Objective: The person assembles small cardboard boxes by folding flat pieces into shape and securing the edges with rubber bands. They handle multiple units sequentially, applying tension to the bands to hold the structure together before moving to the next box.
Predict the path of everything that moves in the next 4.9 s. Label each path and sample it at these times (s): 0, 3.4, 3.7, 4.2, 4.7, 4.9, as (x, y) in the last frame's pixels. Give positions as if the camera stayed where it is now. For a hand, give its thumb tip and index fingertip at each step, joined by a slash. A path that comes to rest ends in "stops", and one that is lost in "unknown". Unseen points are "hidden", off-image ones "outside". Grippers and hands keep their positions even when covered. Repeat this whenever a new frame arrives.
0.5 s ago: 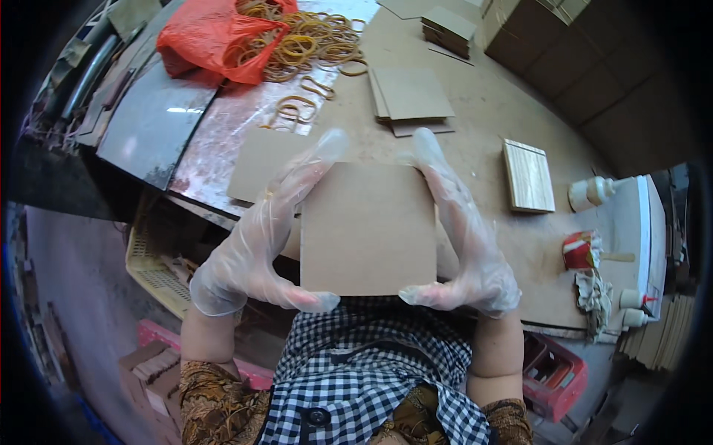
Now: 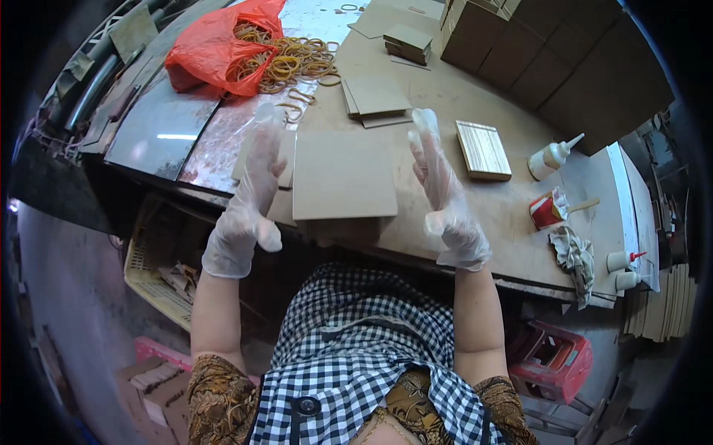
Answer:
small open brown box: (344, 184) (344, 184) (344, 184) (417, 192) stops
left hand: (277, 253)/(269, 121) (101, 314)/(63, 232) (287, 155)/(304, 126) (332, 157)/(357, 146) (348, 160)/(362, 150) (346, 158)/(362, 143)
right hand: (424, 239)/(421, 126) (624, 360)/(658, 302) (505, 188)/(486, 164) (482, 182)/(449, 164) (477, 186)/(448, 172) (491, 185)/(459, 165)

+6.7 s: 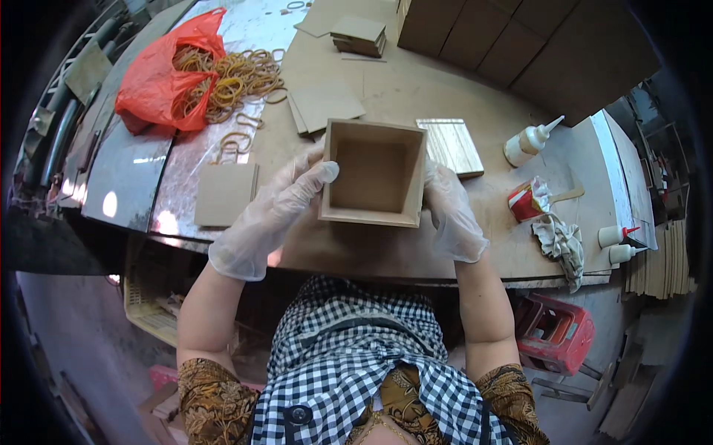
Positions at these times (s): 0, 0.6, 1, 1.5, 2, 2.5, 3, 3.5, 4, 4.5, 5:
small open brown box: (373, 174) (378, 186) (374, 187) (386, 186) (380, 190) (380, 192) (381, 190) (378, 189) (374, 190) (372, 187) (380, 187)
left hand: (336, 176)/(337, 159) (324, 167)/(313, 124) (361, 176)/(345, 126) (332, 170)/(310, 117) (347, 259)/(329, 145) (357, 253)/(335, 143) (355, 255)/(337, 141) (334, 260)/(328, 154) (340, 258)/(337, 168) (330, 257)/(327, 160) (309, 158)/(333, 142)
right hand: (419, 155)/(405, 176) (418, 171)/(425, 135) (390, 182)/(400, 133) (435, 167)/(433, 115) (424, 259)/(422, 144) (408, 252)/(418, 141) (406, 250)/(417, 141) (416, 250)/(426, 156) (407, 241)/(414, 151) (422, 237)/(430, 164) (448, 158)/(426, 142)

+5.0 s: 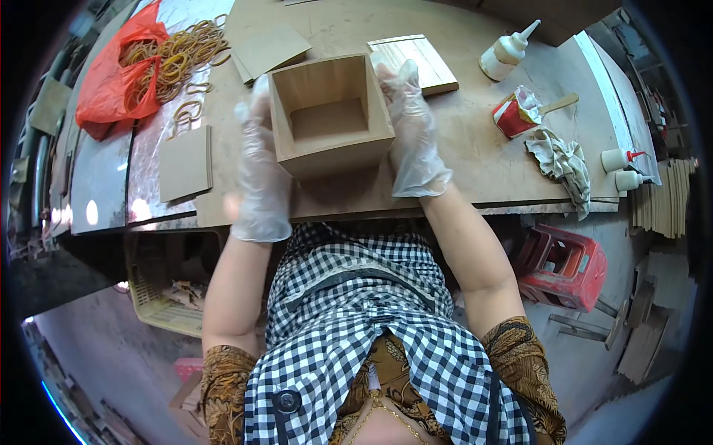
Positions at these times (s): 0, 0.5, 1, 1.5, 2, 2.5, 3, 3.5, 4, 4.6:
small open brown box: (331, 117) (332, 121) (319, 118) (305, 137) (315, 145) (303, 135) (321, 137) (321, 151) (311, 147) (308, 138)
left hand: (243, 105)/(273, 85) (269, 119)/(282, 100) (241, 127)/(260, 106) (201, 140)/(228, 111) (253, 117)/(287, 99) (222, 148)/(256, 101) (286, 210)/(277, 107) (291, 208)/(282, 130) (298, 205)/(293, 118) (272, 228)/(243, 112)
right hand: (404, 72)/(379, 63) (394, 77)/(352, 81) (373, 63)/(341, 63) (405, 93)/(367, 82) (388, 111)/(354, 91) (378, 158)/(375, 80) (370, 220)/(361, 103) (368, 205)/(361, 91) (356, 210)/(349, 85) (405, 194)/(400, 99)

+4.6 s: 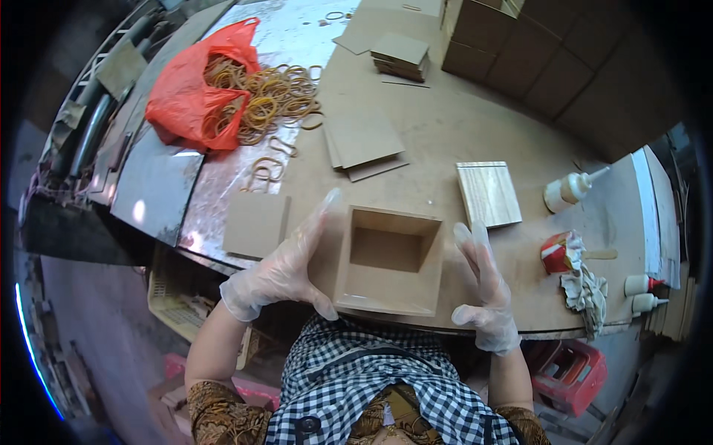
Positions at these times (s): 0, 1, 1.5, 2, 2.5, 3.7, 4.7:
yellow rubber band: hidden (267, 105) (271, 107) hidden hidden (391, 163) (381, 284)
left hand: (331, 314)/(333, 204) (267, 114)/(262, 109) (266, 107)/(260, 104) (257, 105)/(257, 100) (251, 101)/(255, 104) (324, 162)/(308, 73) (283, 269)/(259, 197)
right hand: (453, 327)/(474, 236) (454, 283)/(456, 256) (453, 284)/(455, 258) (485, 275)/(485, 257) (439, 237)/(441, 214) (424, 153)/(433, 100) (469, 285)/(514, 211)

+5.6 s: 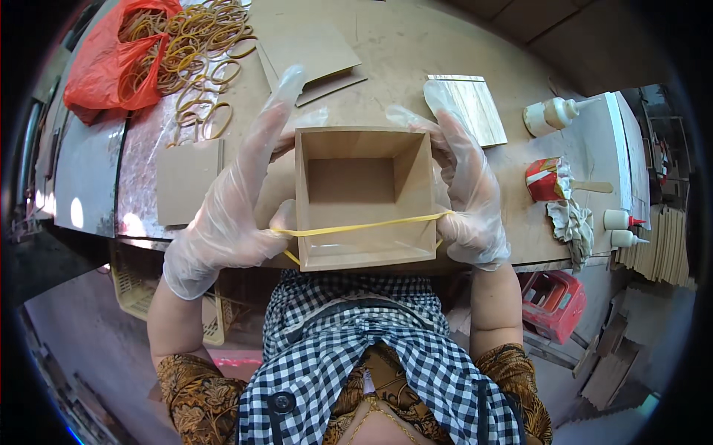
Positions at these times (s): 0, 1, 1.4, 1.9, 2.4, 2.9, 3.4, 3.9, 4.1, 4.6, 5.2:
yellow rubber band: (365, 226) (359, 145) (360, 137) (361, 138) (360, 138) hidden hidden hidden hidden hidden hidden
left hand: (282, 213)/(286, 101) (288, 147)/(302, 145) (295, 143)/(304, 135) (308, 149)/(300, 141) (313, 152)/(312, 143) (290, 148)/(307, 121) (252, 150)/(272, 97) (303, 163)/(307, 104) (265, 157)/(280, 100) (255, 187)/(298, 137) (265, 183)/(299, 145)
right hand: (445, 229)/(435, 111) (435, 154)/(424, 139) (435, 151)/(425, 138) (429, 154)/(419, 138) (421, 152)/(417, 129) (426, 153)/(415, 114) (478, 148)/(412, 102) (466, 156)/(402, 115) (484, 142)/(424, 104) (486, 190)/(419, 121) (478, 186)/(419, 115)

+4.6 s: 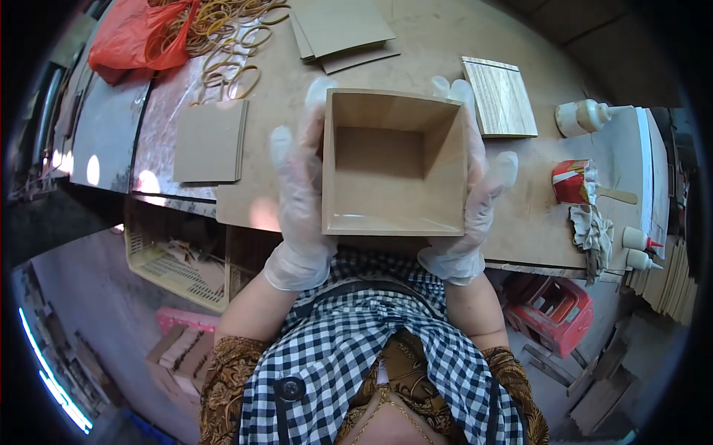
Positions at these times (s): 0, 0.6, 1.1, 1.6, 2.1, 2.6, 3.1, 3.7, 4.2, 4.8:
small open brown box: (394, 162) (392, 166) (394, 161) (397, 159) (395, 161) (394, 164) (392, 166) (390, 171) (390, 161) (394, 223)
left hand: (276, 147)/(326, 104) (288, 145)/(326, 112) (282, 196)/(312, 100) (350, 258)/(328, 89) (324, 272)/(331, 90) (360, 158)/(349, 95) (344, 133)/(347, 99) (340, 102)/(356, 97) (339, 115)/(358, 92) (345, 215)/(367, 144)
right hand: (518, 174)/(452, 100) (509, 170)/(453, 94) (505, 157)/(461, 98) (423, 165)/(457, 103) (456, 155)/(449, 94) (481, 168)/(451, 97) (477, 158)/(451, 99) (479, 160)/(449, 101) (473, 150)/(463, 94) (430, 203)/(466, 119)

